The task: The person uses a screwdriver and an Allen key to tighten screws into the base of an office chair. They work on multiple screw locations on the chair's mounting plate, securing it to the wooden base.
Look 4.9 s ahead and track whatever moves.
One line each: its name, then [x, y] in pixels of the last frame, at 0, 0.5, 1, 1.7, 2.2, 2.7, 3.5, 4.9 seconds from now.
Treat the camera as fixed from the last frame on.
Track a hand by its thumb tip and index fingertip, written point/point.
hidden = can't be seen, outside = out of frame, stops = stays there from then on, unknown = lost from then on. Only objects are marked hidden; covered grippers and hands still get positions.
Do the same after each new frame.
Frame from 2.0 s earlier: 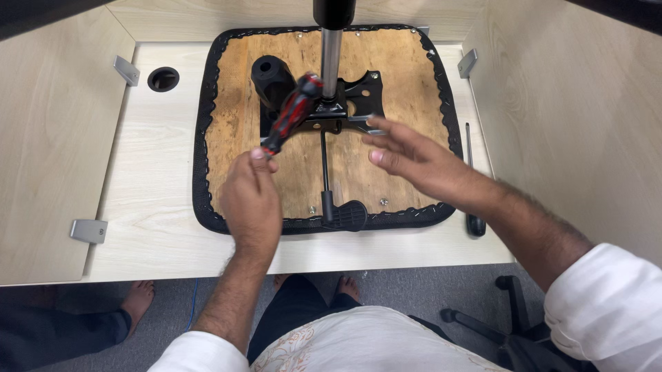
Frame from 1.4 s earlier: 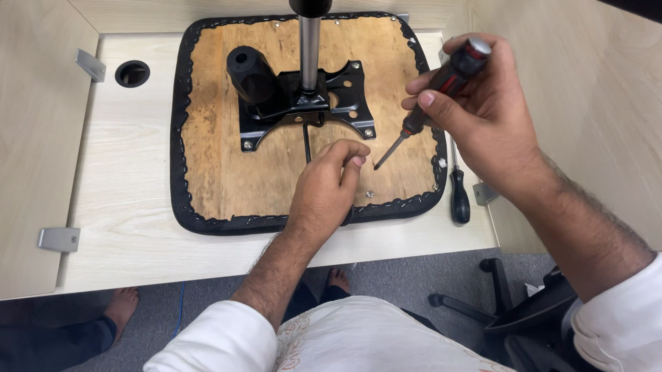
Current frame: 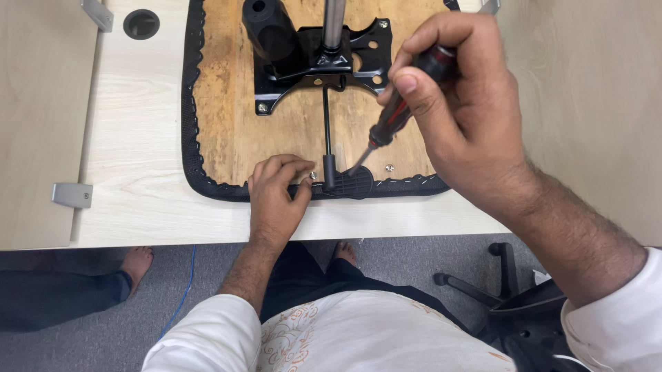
red and black screwdriver: [393, 116] [322, 135] [317, 141] [298, 147] [300, 139] [298, 136] [306, 139] [290, 154]
small silver screw: [312, 176] [310, 178] [312, 179] [310, 179] hidden hidden [315, 180] [300, 183]
right hand: [405, 74]/[415, 54] [317, 116]/[321, 98] [300, 140]/[306, 123] [287, 136]/[260, 99] [282, 149]/[272, 128] [291, 139]/[267, 112] [299, 132]/[272, 109] [279, 146]/[262, 119]

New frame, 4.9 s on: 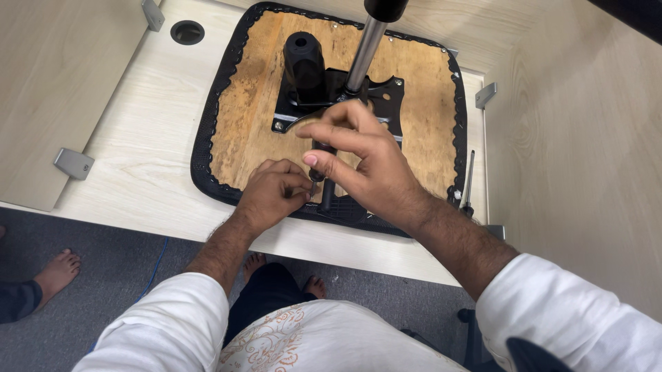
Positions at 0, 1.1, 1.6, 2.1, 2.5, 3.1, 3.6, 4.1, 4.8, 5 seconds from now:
red and black screwdriver: [319, 167] [341, 155] [398, 159] [386, 155] stops
long black-handled screwdriver: [467, 205] [467, 205] [467, 205] [467, 205] [464, 211] [420, 200] [363, 162] [345, 125] [330, 141] [322, 138]
left hand: [309, 198]/[309, 192] [312, 201]/[311, 193] [312, 200]/[312, 193] [309, 200]/[311, 194] [310, 201]/[310, 194] [304, 182]/[315, 170] [305, 179]/[305, 181] [304, 179]/[311, 175] [308, 195]/[316, 192] [310, 206]/[316, 196]
right hand: [307, 159]/[298, 131] [332, 159]/[338, 130] [400, 179]/[415, 172] [472, 176]/[477, 170] [456, 214]/[467, 190] [431, 208]/[405, 188] [373, 125]/[352, 149] [361, 116]/[371, 71] [333, 144]/[323, 96] [311, 155]/[304, 96]

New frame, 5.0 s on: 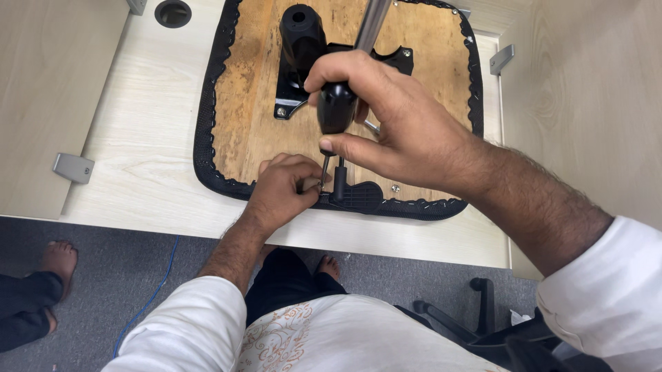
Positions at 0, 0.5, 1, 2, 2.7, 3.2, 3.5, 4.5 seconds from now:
long black-handled screwdriver: [332, 129] [330, 143] [349, 146] [356, 135] [377, 134] [383, 135] [390, 131] [377, 144]
right hand: [318, 144]/[307, 79] [318, 159]/[291, 128] [322, 150]/[303, 101] [322, 137]/[298, 103] [327, 110]/[308, 72] [329, 112]/[311, 56] [330, 104]/[306, 69] [320, 118]/[301, 74]

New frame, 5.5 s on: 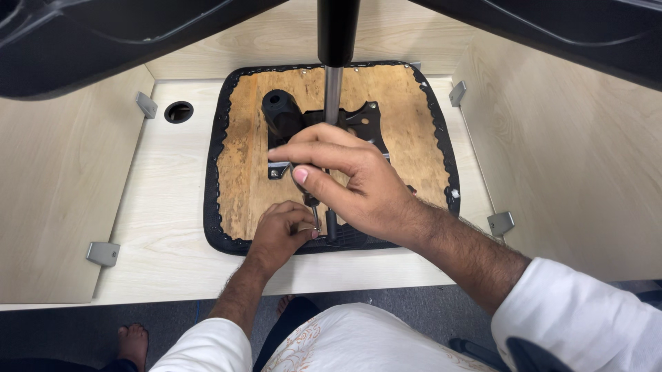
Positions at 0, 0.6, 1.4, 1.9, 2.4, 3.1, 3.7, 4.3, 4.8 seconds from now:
long black-handled screwdriver: [309, 194] [304, 176] [312, 184] [311, 184] [302, 180] [309, 182] [309, 176] stops
right hand: [295, 177]/[273, 158] [298, 171]/[274, 153] [300, 169]/[279, 147] [298, 169]/[281, 155] [290, 182]/[268, 157] [299, 169]/[277, 151] [296, 172]/[272, 156] [291, 178]/[276, 153] [292, 170]/[271, 142]

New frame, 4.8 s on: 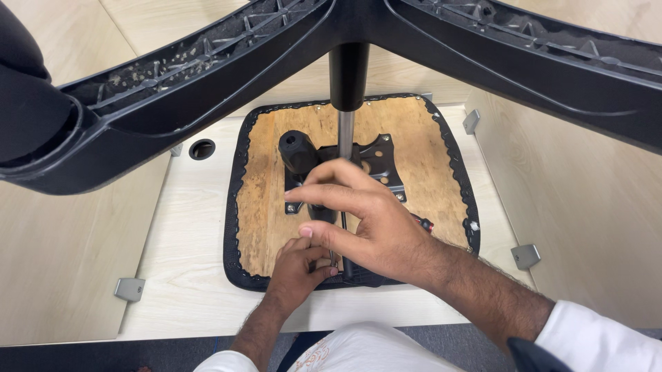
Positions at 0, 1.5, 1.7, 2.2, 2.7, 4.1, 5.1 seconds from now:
right hand: [307, 220]/[286, 193] [317, 214]/[295, 176] [312, 224]/[291, 191] [318, 217]/[295, 195] [310, 224]/[285, 197] [310, 214]/[285, 184] [315, 208]/[293, 181]

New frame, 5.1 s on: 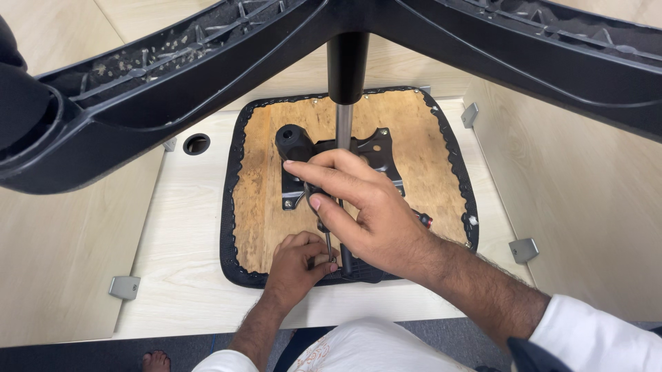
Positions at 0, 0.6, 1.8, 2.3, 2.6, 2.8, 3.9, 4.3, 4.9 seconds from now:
right hand: [314, 203]/[291, 176] [309, 214]/[284, 174] [307, 209]/[284, 175] [306, 213]/[281, 186] [306, 212]/[284, 183] [309, 211]/[282, 188] [305, 208]/[280, 187] [303, 216]/[285, 192] [310, 202]/[295, 190]

